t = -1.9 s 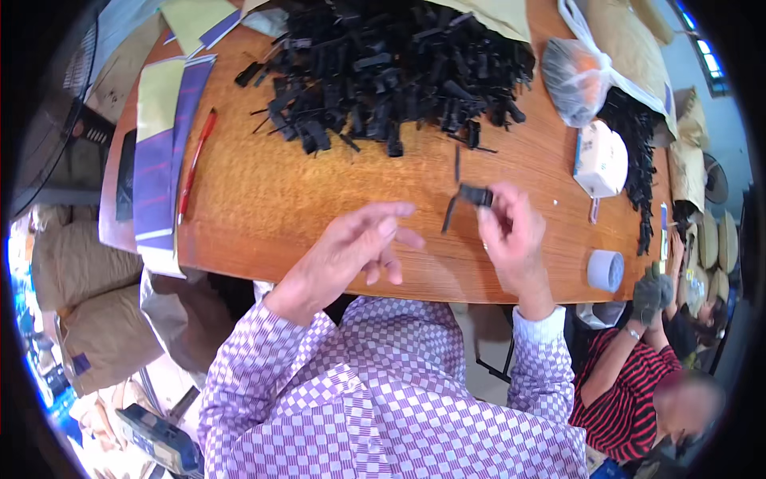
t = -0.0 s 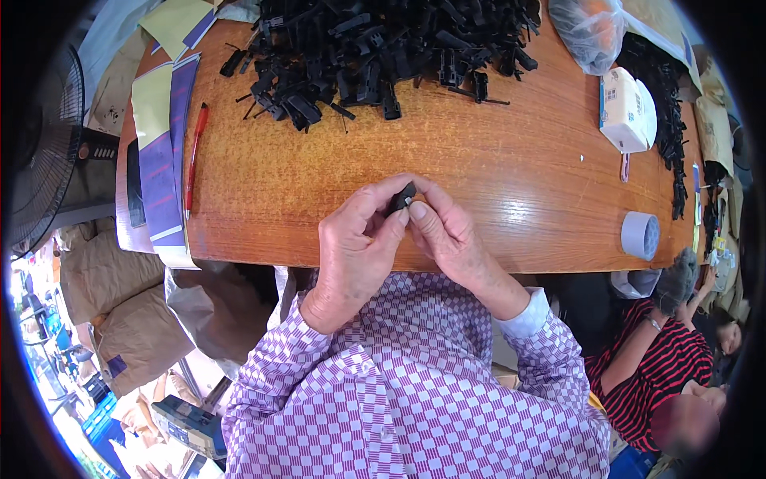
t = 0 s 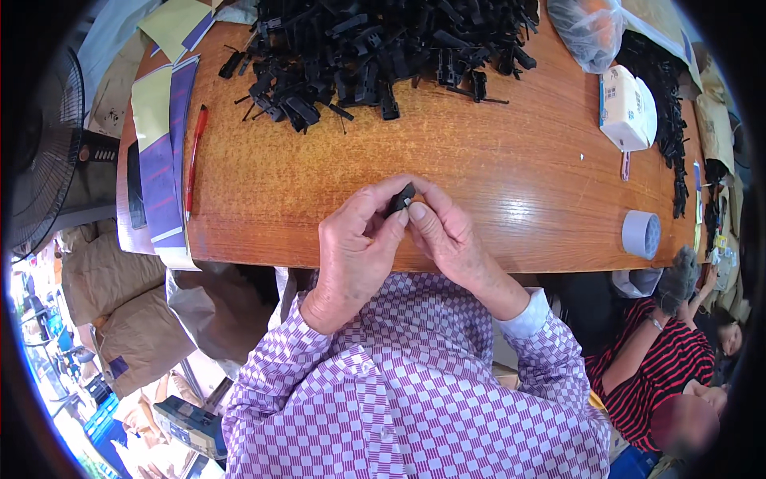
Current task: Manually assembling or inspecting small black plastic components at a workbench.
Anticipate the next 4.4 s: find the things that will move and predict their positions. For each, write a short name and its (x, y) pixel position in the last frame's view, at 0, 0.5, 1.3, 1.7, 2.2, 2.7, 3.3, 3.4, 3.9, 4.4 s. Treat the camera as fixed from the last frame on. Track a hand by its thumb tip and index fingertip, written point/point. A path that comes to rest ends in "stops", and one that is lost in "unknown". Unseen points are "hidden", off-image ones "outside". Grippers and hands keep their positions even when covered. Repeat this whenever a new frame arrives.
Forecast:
black plastic clip part: (401, 199) (406, 191) (400, 206) (411, 207) (411, 202) (405, 197) (409, 242) (408, 239) (402, 211) hidden
black plastic clip part: (479, 85) (479, 85) (479, 85) (479, 85) (479, 85) (479, 85) (442, 161) (439, 175) (428, 190) (418, 203)
small metal blade tool: (408, 202) (414, 195) (425, 182) (429, 195) (421, 206) (446, 193) (474, 179) (474, 195) (458, 197) (432, 205)
left hand: (403, 215)/(404, 182) (398, 207)/(407, 177) (394, 212)/(398, 175) (412, 224)/(420, 181) (417, 220)/(417, 191) (412, 197)/(407, 187) (444, 193)/(442, 160) (445, 194)/(443, 156) (439, 203)/(434, 171) (426, 215)/(425, 188)
right hand: (413, 207)/(396, 180) (410, 199)/(398, 180) (414, 197)/(406, 192) (424, 209)/(421, 215) (425, 211)/(424, 217) (445, 172)/(445, 161) (471, 185)/(472, 184) (465, 200)/(464, 198) (465, 201)/(459, 192) (436, 206)/(434, 208)

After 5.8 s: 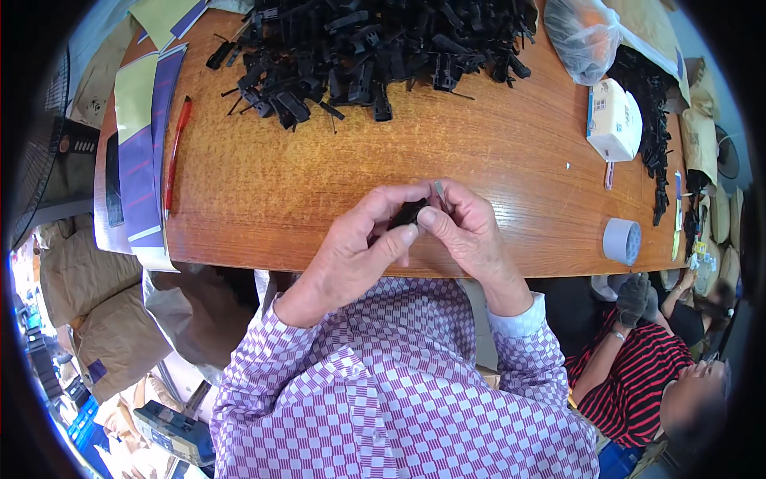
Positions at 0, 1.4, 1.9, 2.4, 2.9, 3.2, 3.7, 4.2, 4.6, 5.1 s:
black plastic clip part: (444, 72) (444, 72) (466, 86) (362, 245) (362, 225) (370, 222) (373, 221) (335, 214) (382, 233) (386, 213)
small metal blade tool: (440, 194) hidden (485, 99) (444, 155) (392, 226) (382, 226) (382, 219) (402, 203) (412, 201) (395, 217)
left hand: (413, 227)/(424, 192) (211, 279)/(203, 258) (227, 248)/(225, 228) (332, 220)/(386, 205) (379, 241)/(377, 205) (380, 237)/(376, 206) (372, 227)/(374, 205) (336, 212)/(348, 175) (380, 239)/(400, 202) (386, 228)/(392, 186)
right hand: (421, 215)/(413, 197) (422, 111)/(449, 89) (483, 109)/(490, 95) (386, 252)/(373, 223) (395, 232)/(391, 215) (388, 231)/(385, 224) (382, 225)/(379, 223) (388, 215)/(378, 203) (394, 227)/(384, 213) (402, 223)/(384, 197)

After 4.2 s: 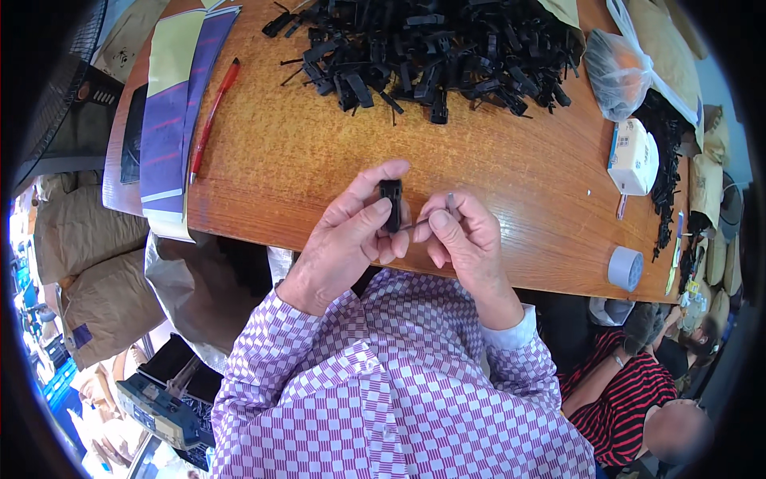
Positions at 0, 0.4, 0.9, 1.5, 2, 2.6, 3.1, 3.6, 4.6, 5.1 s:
black plastic clip part: (390, 204) (433, 229) (437, 211) (417, 186) (415, 236) (459, 246) (430, 259) (413, 225) (428, 222) (414, 215)
black plastic clip part: (511, 101) (511, 101) (511, 101) (511, 101) (510, 102) (499, 188) (472, 196) (451, 200) (461, 197) (437, 186)
small metal blade tool: (451, 204) (459, 203) (439, 216) hidden hidden hidden (479, 225) (458, 204) (460, 201) (469, 192)
left hand: (390, 203)/(401, 168) (430, 235)/(449, 202) (430, 225)/(444, 186) (412, 214)/(429, 183) (407, 204)/(421, 210) (488, 191)/(491, 180) (462, 211)/(465, 182) (452, 217)/(460, 180) (451, 210)/(464, 180) (433, 193)/(440, 162)
right hand: (437, 212)/(426, 200) (440, 225)/(429, 211) (448, 222)/(429, 195) (431, 204)/(411, 186) (521, 128)/(530, 120) (500, 220)/(492, 215) (482, 228)/(476, 200) (462, 210)/(451, 185) (466, 206)/(455, 180) (457, 193)/(445, 170)

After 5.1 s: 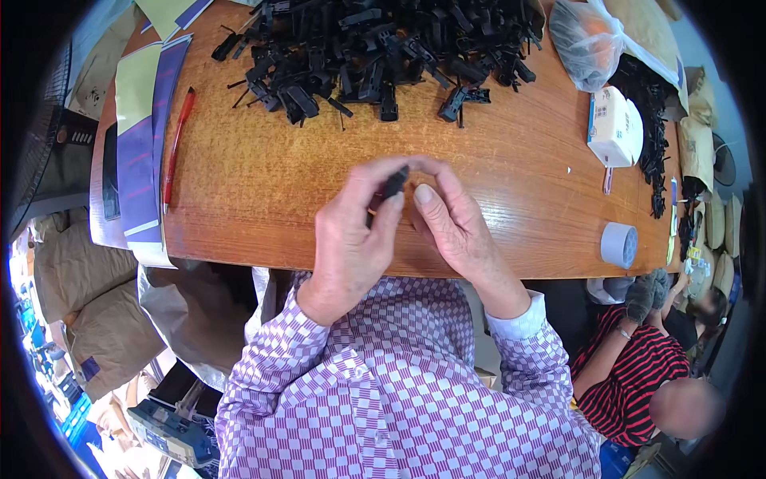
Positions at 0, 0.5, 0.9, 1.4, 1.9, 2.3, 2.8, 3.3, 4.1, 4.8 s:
black plastic clip part: (370, 219) (360, 258) (385, 239) hidden hidden hidden hidden hidden hidden hidden
black plastic clip part: (390, 187) (393, 195) (417, 211) (394, 209) (357, 220) (202, 270) hidden hidden hidden hidden
black plastic clip part: (451, 104) (451, 104) (451, 104) (451, 104) (451, 104) (451, 104) (453, 102) (455, 100) (414, 157) (387, 159)
black plastic clip part: (478, 96) (478, 96) (478, 96) (478, 96) (478, 96) (478, 96) (474, 83) (471, 69) (443, 132) (423, 138)
small metal blade tool: (430, 187) (437, 176) (438, 193) (409, 214) (374, 214) (409, 166) (455, 105) (496, 55) (465, 118) (447, 123)
left hand: (392, 194)/(394, 160) (387, 201)/(396, 168) (418, 233)/(421, 179) (401, 229)/(401, 198) (369, 232)/(363, 205) (210, 270)/(204, 254) (282, 228)/(281, 203) (388, 198)/(380, 125) (402, 175)/(411, 141) (378, 167)/(395, 149)
right hand: (417, 190)/(405, 168) (420, 196)/(413, 178) (421, 216)/(413, 209) (416, 219)/(408, 217) (376, 222)/(373, 221) (449, 150)/(447, 123) (485, 121)/(458, 93) (481, 63)/(470, 51) (447, 126)/(442, 133) (438, 136)/(426, 122)

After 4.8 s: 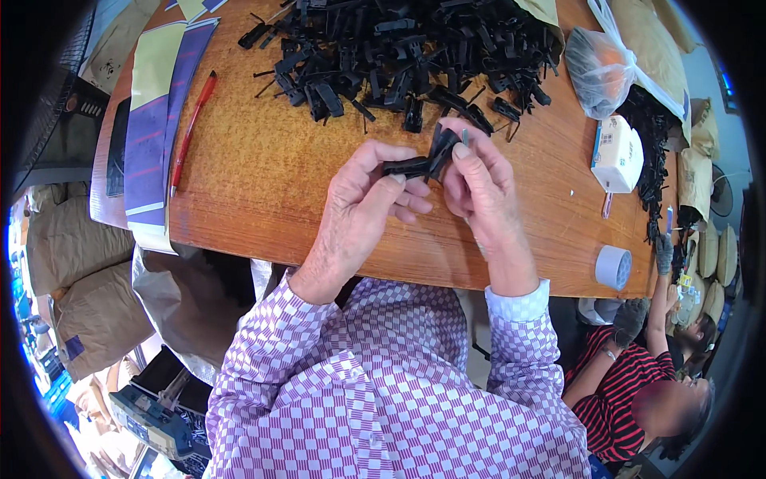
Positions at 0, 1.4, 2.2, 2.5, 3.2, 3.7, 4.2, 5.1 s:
black plastic clip part: (406, 166) (395, 219) (413, 229) (404, 226) (397, 215) (403, 205) (397, 208) (417, 231)
black plastic clip part: (440, 150) (519, 138) stops
small metal blade tool: (466, 138) (447, 188) (447, 213) (433, 206) (405, 216) (404, 214) (402, 211) (436, 213)
left hand: (396, 173)/(414, 157) (395, 213)/(412, 173) (408, 248)/(385, 174) (406, 246)/(405, 192) (393, 228)/(404, 194) (392, 222)/(405, 192) (395, 220)/(402, 187) (408, 233)/(423, 202)
right hand: (456, 149)/(444, 134) (443, 204)/(422, 202) (420, 233)/(426, 211) (408, 228)/(411, 215) (410, 218)/(394, 198) (404, 213)/(392, 195) (408, 216)/(392, 196) (431, 231)/(420, 229)

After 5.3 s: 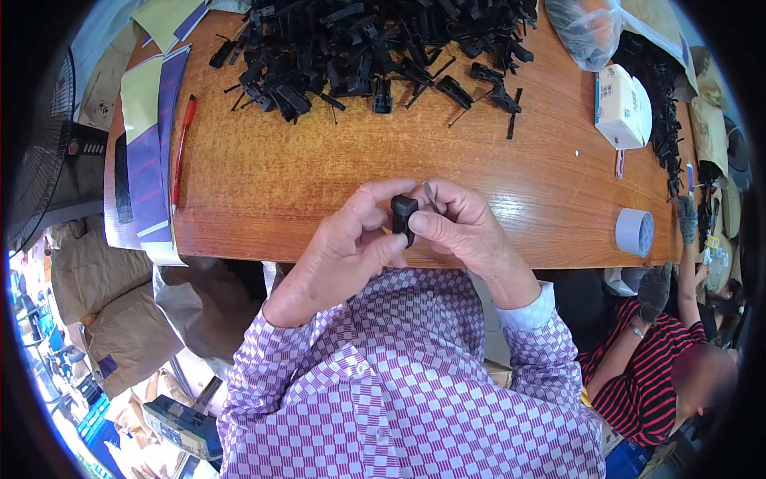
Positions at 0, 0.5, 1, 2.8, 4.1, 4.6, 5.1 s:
black plastic clip part: (403, 218) (374, 208) (361, 212) hidden hidden hidden hidden
black plastic clip part: (486, 73) (486, 73) (486, 73) (378, 161) (380, 164) (408, 200) (396, 187)
small metal blade tool: (430, 194) (388, 214) (369, 209) (422, 168) (443, 173) (428, 170) (403, 188)
left hand: (406, 238)/(409, 184) (386, 227)/(381, 193) (367, 226)/(359, 199) (388, 178)/(376, 146) (374, 165)/(383, 126) (391, 215)/(410, 170) (394, 201)/(396, 163)
right hand: (412, 220)/(414, 220) (396, 220)/(391, 227) (369, 217)/(369, 218) (420, 175)/(413, 161) (427, 185)/(416, 168) (406, 200)/(398, 182) (411, 188)/(392, 170)

